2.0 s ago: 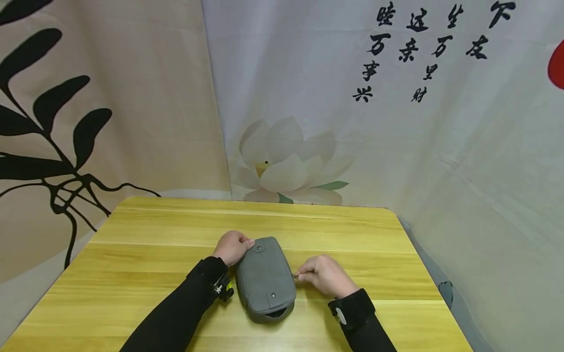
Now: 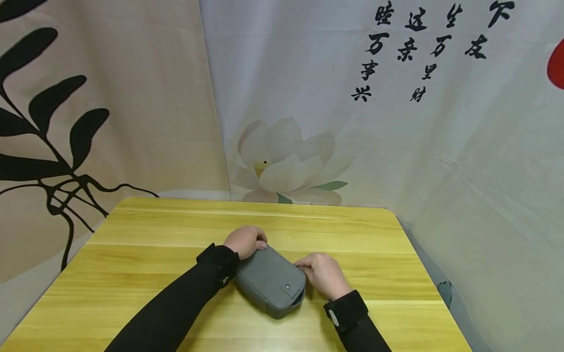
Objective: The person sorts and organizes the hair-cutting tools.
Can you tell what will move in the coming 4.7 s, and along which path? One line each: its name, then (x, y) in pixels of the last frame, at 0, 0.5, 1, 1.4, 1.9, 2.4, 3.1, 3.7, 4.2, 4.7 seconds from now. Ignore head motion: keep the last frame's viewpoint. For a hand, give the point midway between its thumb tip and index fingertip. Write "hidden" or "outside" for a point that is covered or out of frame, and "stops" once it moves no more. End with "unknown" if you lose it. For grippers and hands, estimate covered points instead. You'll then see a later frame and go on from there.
left hand: (263, 245) (261, 245) (253, 245) (246, 246) (243, 248) (243, 248) (256, 271) stops
right hand: (293, 266) (295, 269) (299, 269) (300, 269) (301, 267) (300, 272) (298, 274) stops

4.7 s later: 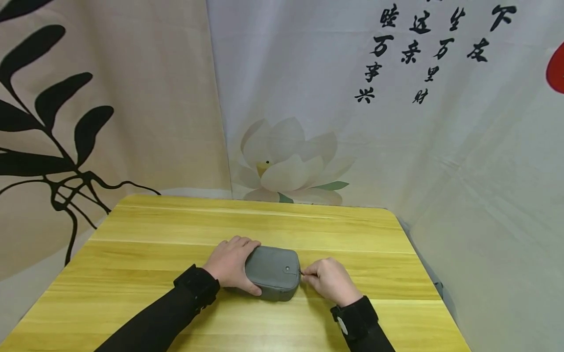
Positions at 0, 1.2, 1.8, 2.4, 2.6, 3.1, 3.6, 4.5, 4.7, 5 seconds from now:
left hand: (257, 267) (262, 263) (265, 264) (265, 264) (265, 264) (265, 265) (265, 265) (250, 268) stops
right hand: (298, 277) (297, 284) (296, 286) (297, 287) (297, 287) (295, 292) (296, 268) (293, 271) stops

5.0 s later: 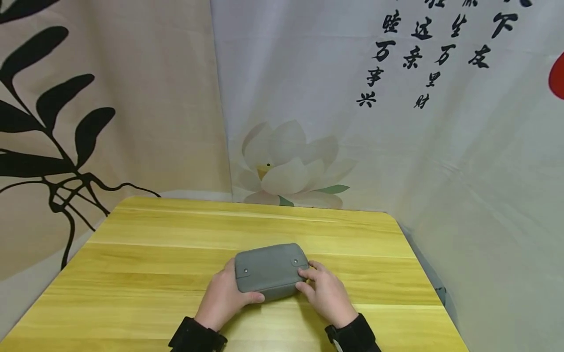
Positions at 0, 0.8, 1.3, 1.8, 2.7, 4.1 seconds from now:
right hand: (294, 279) (296, 288) (296, 289) (297, 290) (297, 290) (300, 285)

